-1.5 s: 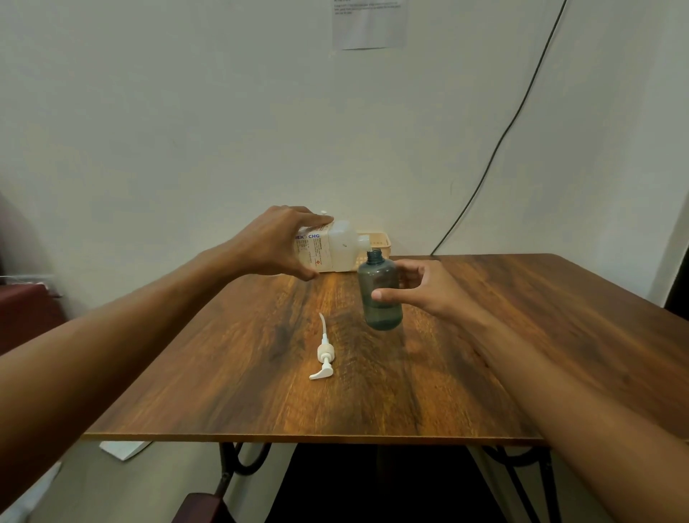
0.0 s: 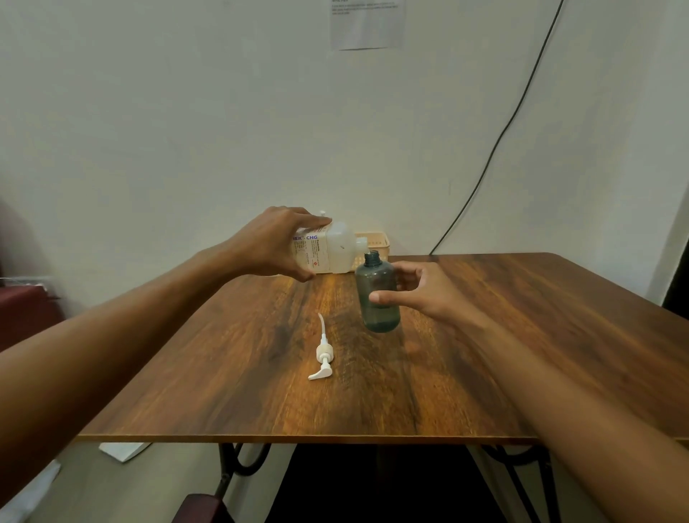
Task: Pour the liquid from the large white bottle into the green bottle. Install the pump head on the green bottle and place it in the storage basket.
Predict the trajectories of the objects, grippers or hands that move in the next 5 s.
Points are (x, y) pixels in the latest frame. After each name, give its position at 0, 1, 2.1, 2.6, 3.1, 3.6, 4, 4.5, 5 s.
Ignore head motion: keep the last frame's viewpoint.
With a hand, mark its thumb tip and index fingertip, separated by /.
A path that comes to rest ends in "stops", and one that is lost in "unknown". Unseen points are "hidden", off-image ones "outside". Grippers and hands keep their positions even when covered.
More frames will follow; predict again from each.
large white bottle: (324, 248) (311, 284) (282, 314) stops
green pump head: hidden hidden hidden hidden hidden (479, 347) (481, 348) (458, 282) (425, 182)
left hand: (317, 271)/(330, 216) (331, 289)/(306, 254) (303, 316)/(273, 288) (288, 233)/(248, 205) (397, 308)/(376, 260) (398, 306)/(373, 265) (395, 313)/(373, 272) (388, 314)/(366, 274) (391, 317)/(372, 274)
right hand: (375, 295)/(377, 267) (371, 288)/(375, 263) (381, 302)/(385, 278) (384, 298)/(389, 273) (383, 290)/(392, 263) (408, 282)/(410, 261) (488, 337)/(461, 333) (461, 294)/(447, 270) (422, 201)/(420, 181)

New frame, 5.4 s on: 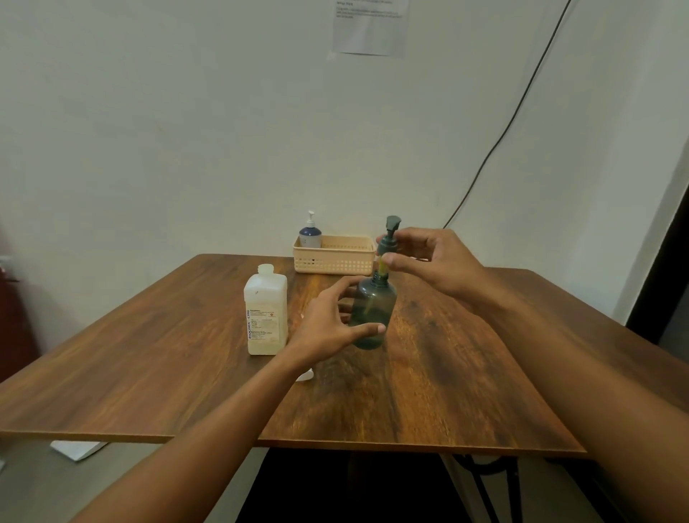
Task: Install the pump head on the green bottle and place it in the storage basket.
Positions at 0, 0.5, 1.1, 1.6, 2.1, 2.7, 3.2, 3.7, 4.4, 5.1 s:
green bottle: (372, 311) (372, 313) (372, 317) (375, 314) (378, 311) (376, 305) (382, 299) (383, 298) (384, 298) (373, 290)
green pump head: (389, 240) (381, 262) (384, 271) (386, 266) (387, 262) (384, 256) (388, 247) (391, 245) (395, 246) (378, 239)
left hand: (384, 324)/(368, 277) (386, 322)/(368, 276) (383, 328)/(369, 281) (386, 326)/(369, 280) (390, 320)/(372, 277) (389, 313)/(369, 270) (396, 303)/(373, 262) (396, 303)/(374, 260) (397, 306)/(377, 262) (387, 296)/(363, 257)
right hand: (384, 257)/(384, 234) (378, 278)/(376, 259) (378, 288)/(381, 276) (383, 273)/(374, 263) (391, 261)/(379, 253) (380, 259)/(371, 252) (387, 246)/(376, 240) (382, 244)/(374, 239) (387, 248)/(383, 251) (382, 253)/(378, 244)

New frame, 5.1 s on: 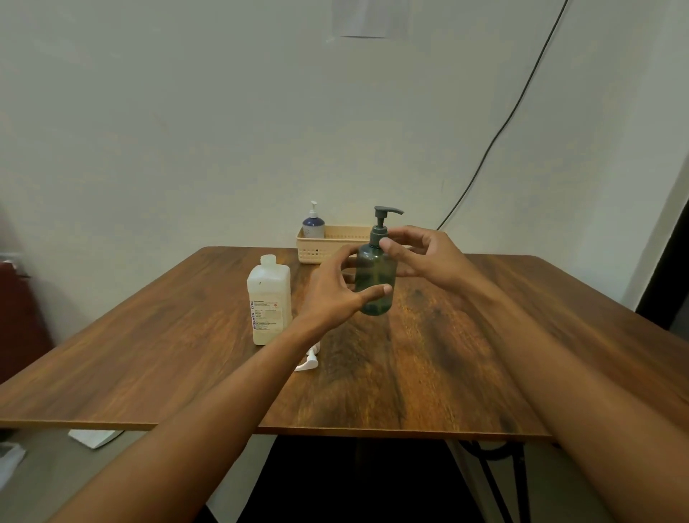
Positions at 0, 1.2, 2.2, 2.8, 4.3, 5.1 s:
green bottle: (376, 278) (389, 208) (375, 202) (366, 226) stops
green pump head: (380, 226) (390, 174) (377, 180) (365, 205) (367, 211) (367, 211)
left hand: (390, 285)/(366, 245) (397, 212)/(379, 190) (376, 203)/(365, 190) (363, 227)/(357, 217) (385, 207)/(372, 198) (384, 213)/(365, 183)
right hand: (384, 241)/(380, 233) (395, 197)/(397, 186) (377, 198)/(384, 190) (367, 218)/(374, 213) (391, 201)/(396, 190) (380, 209)/(381, 186)

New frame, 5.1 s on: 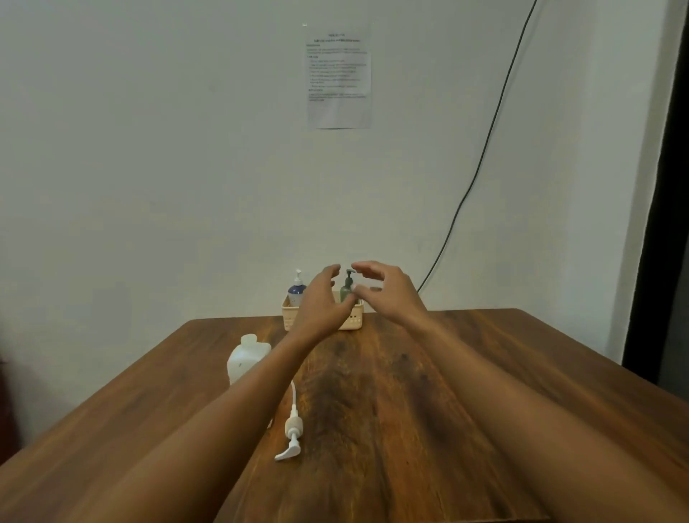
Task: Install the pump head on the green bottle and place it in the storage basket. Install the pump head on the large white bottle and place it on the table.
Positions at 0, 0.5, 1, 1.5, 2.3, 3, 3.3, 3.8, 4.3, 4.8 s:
large white bottle: (248, 364) (248, 364) (248, 364) (253, 384) (268, 364) (339, 337) (340, 337) (338, 340) (337, 345) (340, 354)
white pump head: (294, 428) (294, 428) (294, 428) (295, 431) (322, 316) (384, 195) (375, 209) (347, 265) (343, 284) (344, 294)
left hand: (357, 290)/(339, 262) (335, 313)/(319, 279) (281, 335)/(246, 300) (276, 372)/(235, 346) (295, 352)/(269, 327) (365, 327)/(337, 302) (366, 326)/(337, 298) (362, 326)/(334, 298) (361, 330)/(334, 303) (365, 340)/(336, 316)
right hand: (353, 285)/(353, 263) (332, 310)/(330, 288) (309, 391)/(292, 374) (306, 431)/(280, 426) (327, 324)/(312, 304) (387, 198)/(380, 190) (378, 211)/(373, 203) (350, 277)/(346, 258) (344, 296)/(340, 278) (346, 302)/(344, 289)

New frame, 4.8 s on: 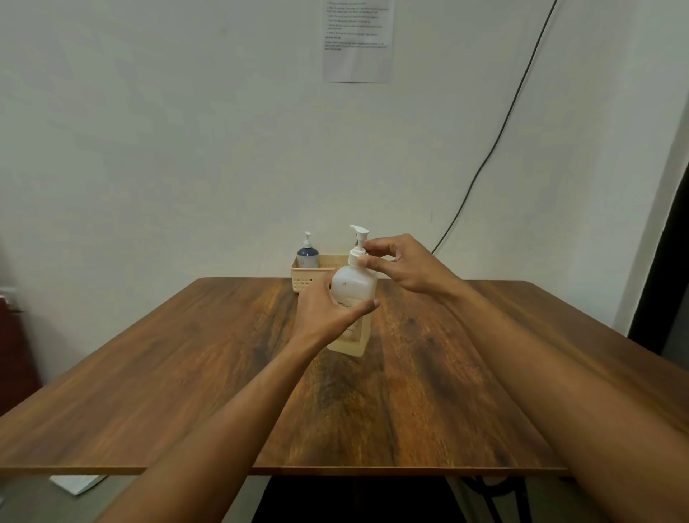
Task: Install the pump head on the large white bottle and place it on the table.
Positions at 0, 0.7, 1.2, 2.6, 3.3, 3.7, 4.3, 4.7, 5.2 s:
large white bottle: (352, 310) (350, 308) (353, 317) (356, 314) (355, 314) (356, 316) (360, 313) (358, 300) (363, 299)
white pump head: (357, 251) (357, 250) (361, 256) (366, 254) (367, 253) (363, 252) (368, 250) (362, 239) (367, 239)
left hand: (378, 296)/(349, 273) (376, 293)/(349, 271) (379, 301)/(350, 274) (382, 299)/(359, 281) (381, 299)/(359, 277) (382, 299)/(356, 280) (385, 297)/(361, 279) (384, 284)/(363, 272) (386, 281)/(369, 268)
right hand: (360, 259)/(357, 246) (355, 258)/(349, 246) (349, 269)/(358, 253) (366, 266)/(355, 253) (360, 269)/(357, 255) (349, 267)/(364, 248) (354, 264)/(366, 247) (373, 244)/(375, 238) (367, 274)/(372, 259)

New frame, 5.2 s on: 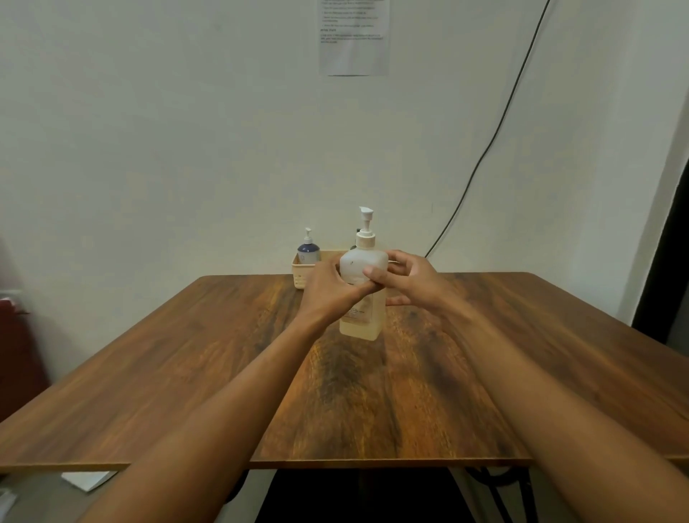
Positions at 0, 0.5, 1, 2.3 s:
large white bottle: (363, 293) (383, 282) (423, 266) (433, 257)
white pump head: (366, 233) (386, 230) (425, 229) (435, 229)
left hand: (386, 275)/(369, 262) (405, 269)/(383, 258) (438, 259)/(422, 246) (431, 261)/(427, 248)
right hand: (367, 269)/(371, 253) (386, 263)/(394, 245) (427, 253)/(435, 241) (441, 252)/(442, 242)

